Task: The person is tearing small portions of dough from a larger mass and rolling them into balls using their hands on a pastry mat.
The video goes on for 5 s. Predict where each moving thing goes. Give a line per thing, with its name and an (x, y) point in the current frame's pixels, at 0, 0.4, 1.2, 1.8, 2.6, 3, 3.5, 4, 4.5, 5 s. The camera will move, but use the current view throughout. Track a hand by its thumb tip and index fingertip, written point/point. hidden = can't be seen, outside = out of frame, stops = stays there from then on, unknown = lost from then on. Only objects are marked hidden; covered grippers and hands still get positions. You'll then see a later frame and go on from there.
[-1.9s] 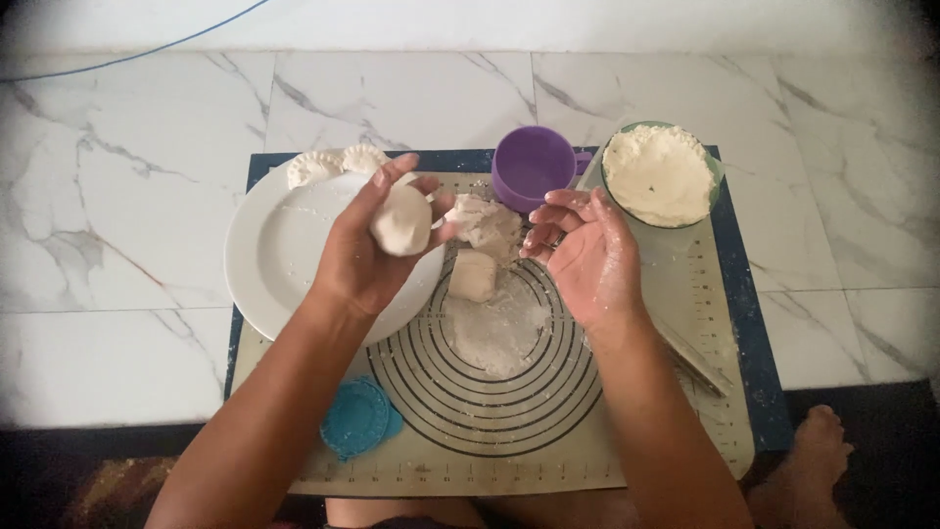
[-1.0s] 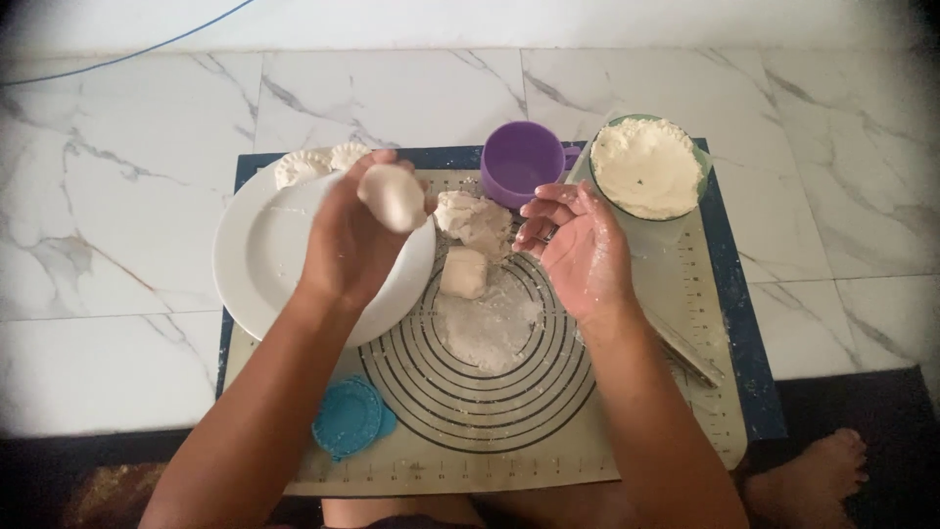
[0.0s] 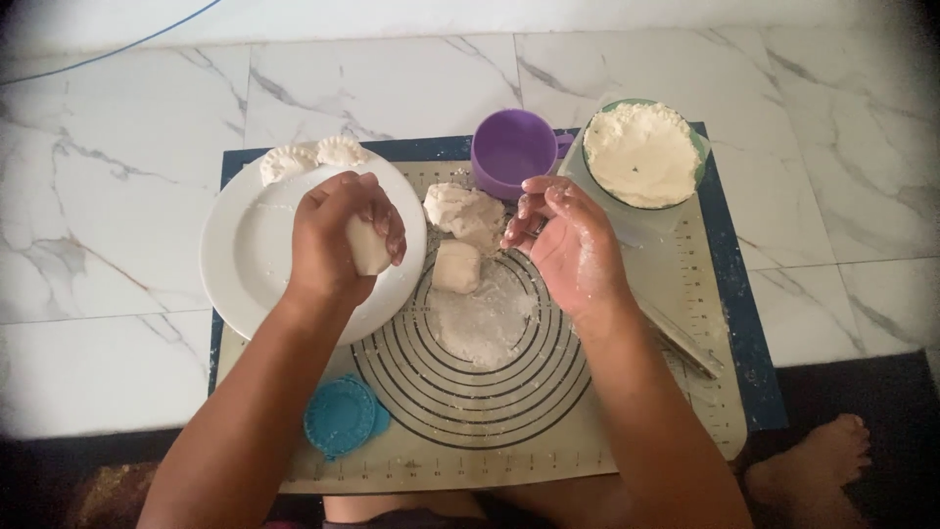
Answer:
white dough ball: (366, 242) (387, 200) (393, 205) (394, 208) (395, 206) (390, 205) (369, 209) (359, 224) (370, 169) (349, 220)
left hand: (368, 188)/(363, 219) (366, 171)/(386, 149) (382, 174)/(400, 153) (380, 174)/(402, 154) (382, 173)/(403, 153) (378, 171)/(398, 152) (341, 155)/(374, 160) (352, 158)/(367, 194) (343, 157)/(369, 132) (318, 144)/(352, 182)
right hand: (553, 191)/(532, 181) (520, 226)/(534, 175) (528, 224)/(544, 173) (534, 219)/(547, 170) (543, 204)/(563, 157) (533, 215)/(557, 159) (499, 225)/(501, 198) (487, 227)/(485, 219) (490, 228)/(488, 221) (485, 234)/(481, 227)

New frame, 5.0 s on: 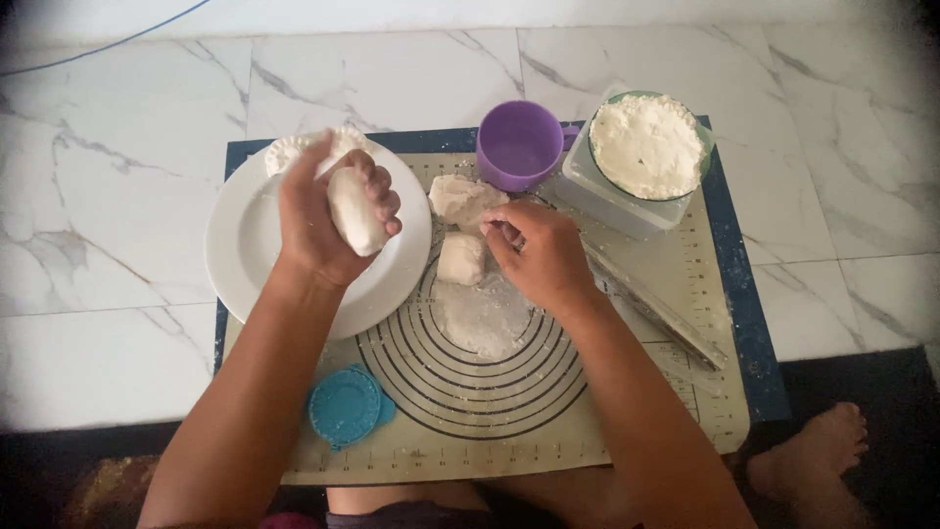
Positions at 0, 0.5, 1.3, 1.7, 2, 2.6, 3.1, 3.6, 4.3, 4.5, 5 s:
white dough ball: (355, 210) (359, 204) (358, 210) (374, 169) (358, 188) (393, 198) (473, 209) (477, 222) (487, 234) (517, 230) (589, 189)
left hand: (325, 132)/(358, 172) (322, 134)/(356, 172) (329, 130)/(360, 183) (321, 132)/(364, 135) (327, 136)/(363, 136) (336, 136)/(400, 159) (453, 214)/(456, 172) (478, 241)/(472, 203) (481, 236)/(479, 212) (460, 217)/(471, 199) (468, 244)/(466, 191)
right hand: (491, 226)/(487, 219) (492, 228)/(488, 219) (488, 234)/(487, 225) (486, 238)/(486, 228) (490, 239)/(487, 229) (490, 235)/(486, 220) (463, 239)/(491, 190) (480, 247)/(489, 211) (486, 251)/(497, 219) (506, 244)/(508, 208) (617, 163)/(587, 162)

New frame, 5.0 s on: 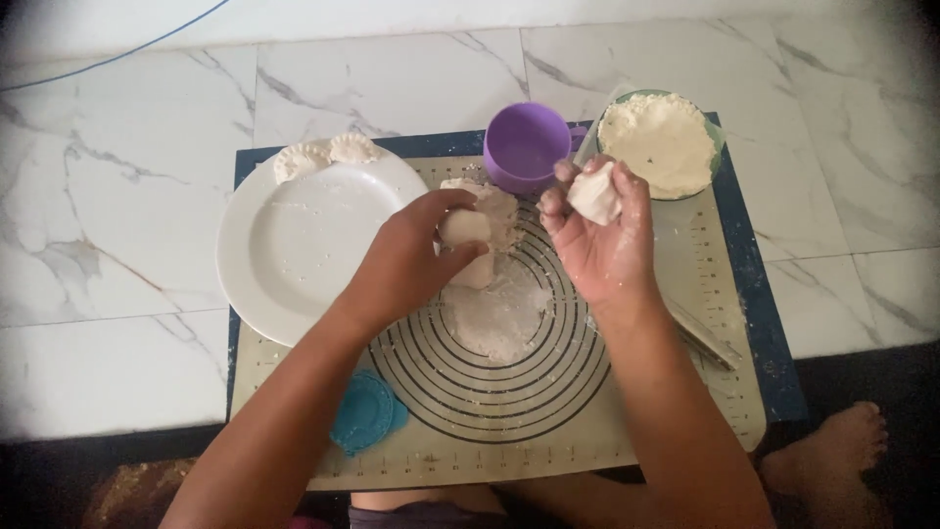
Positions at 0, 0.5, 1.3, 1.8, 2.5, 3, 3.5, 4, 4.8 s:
white dough ball: (595, 194) (585, 239) (576, 222) (581, 231) (584, 234) (563, 213) (572, 225) (581, 242) (566, 213)
small white dough piece: (464, 231) (469, 245) stops
left hand: (474, 251)/(471, 198) (474, 265)/(479, 222) (474, 276)/(485, 227) stops
right hand: (623, 167)/(592, 166) (601, 166)/(592, 228) (605, 160)/(571, 192) (598, 172)/(577, 216) (602, 172)/(584, 218) (581, 164)/(554, 176) (590, 176)/(566, 197) (608, 163)/(587, 222) (575, 169)/(570, 171)

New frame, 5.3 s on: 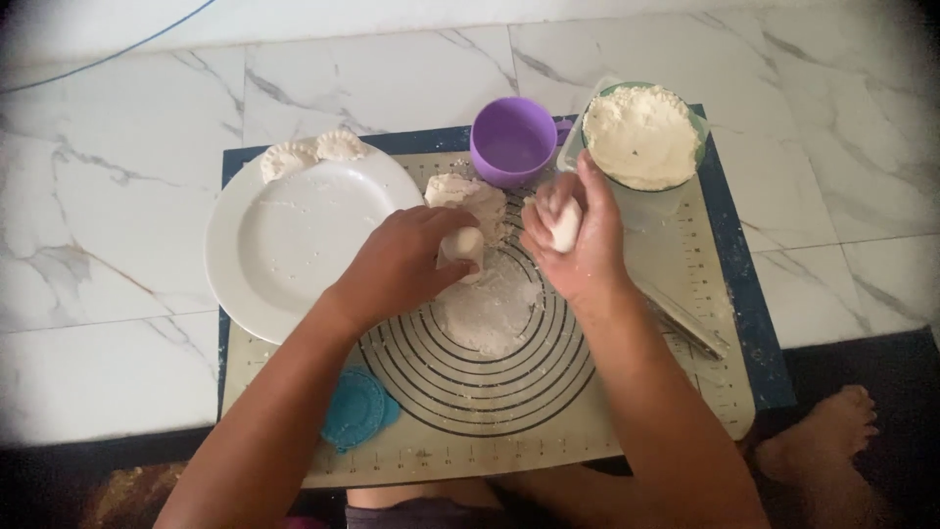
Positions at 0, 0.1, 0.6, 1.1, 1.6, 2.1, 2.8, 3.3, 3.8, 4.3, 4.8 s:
white dough ball: (564, 225) (541, 202) (566, 206) (555, 197) (583, 231) (561, 194) (575, 228) (571, 226) (536, 211) (546, 216) (571, 223)
right hand: (591, 150)/(567, 211) (572, 160)/(542, 160) (581, 153)/(569, 168) (587, 164)/(564, 155) (630, 155)/(595, 214) (584, 156)/(559, 157) (579, 173)/(581, 211) (603, 161)/(564, 199) (556, 176)/(535, 178) (579, 170)/(544, 196) (600, 155)/(559, 200)

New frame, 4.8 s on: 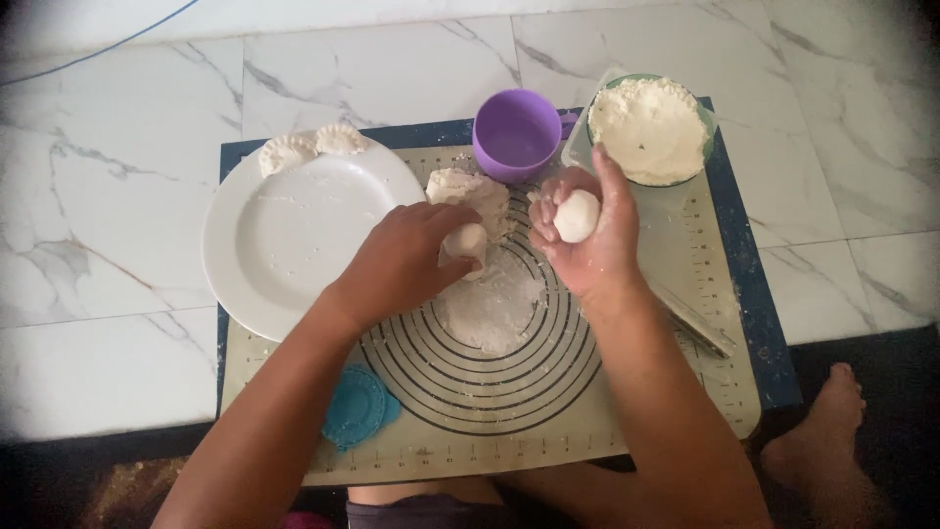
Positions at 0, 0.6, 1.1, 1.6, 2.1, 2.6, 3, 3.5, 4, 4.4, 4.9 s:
white dough ball: (576, 216) (568, 209) (551, 196) (538, 207) (557, 215) (568, 229) (575, 235) (551, 237) (544, 214) (566, 206) (580, 244)
left hand: (467, 267)/(480, 219) (467, 270)/(481, 217) (461, 265)/(464, 194) (459, 246)/(459, 185) (459, 241)/(458, 187) (460, 240)/(461, 187) (460, 240)/(463, 191) (459, 235)/(459, 189) (456, 225)/(462, 190) (456, 220)/(456, 195) (451, 213)/(451, 197)
right hand: (606, 147)/(564, 193) (600, 150)/(562, 180) (576, 158)/(555, 161) (561, 168)/(538, 166) (577, 161)/(549, 192) (601, 156)/(564, 210) (598, 164)/(576, 217) (572, 170)/(541, 217) (556, 176)/(540, 184) (586, 164)/(560, 186) (603, 175)/(586, 230)

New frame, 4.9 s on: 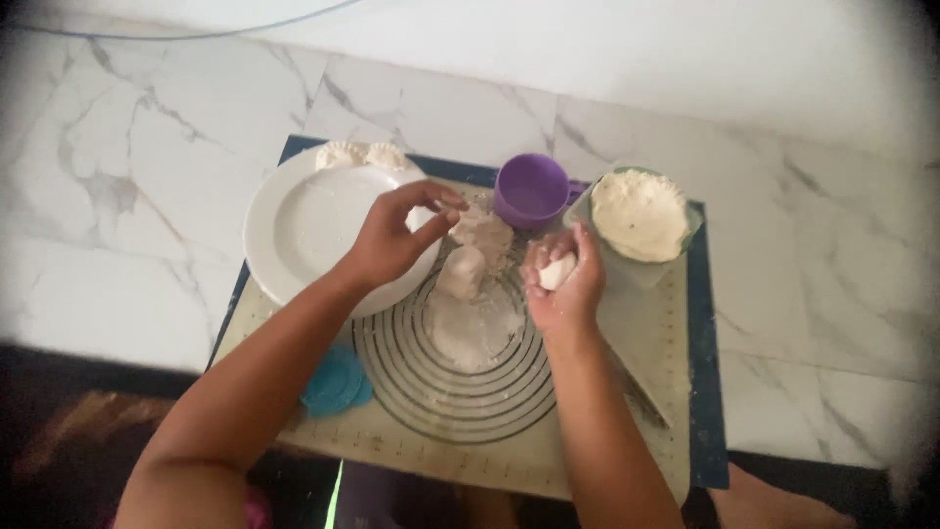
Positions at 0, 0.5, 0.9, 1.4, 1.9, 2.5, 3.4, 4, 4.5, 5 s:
white dough ball: (557, 272) (549, 268) (540, 271) (521, 226) (471, 241) (470, 242) (503, 231) (590, 263) (545, 155) (512, 176)
left hand: (458, 217)/(462, 205) (451, 221)/(455, 205) (454, 227)/(460, 211) (470, 240)/(475, 204) (473, 266)/(488, 234) (478, 266)/(482, 239) (443, 195)/(464, 190) (401, 151)/(421, 159) (398, 156)/(417, 158) (395, 154)/(411, 156)
right hand: (587, 221)/(563, 261) (583, 224)/(546, 255) (581, 221)/(541, 251) (502, 248)/(527, 201) (462, 256)/(471, 222) (458, 256)/(471, 221) (475, 251)/(515, 205) (639, 219)/(602, 242) (527, 171)/(546, 141) (513, 187)/(512, 176)

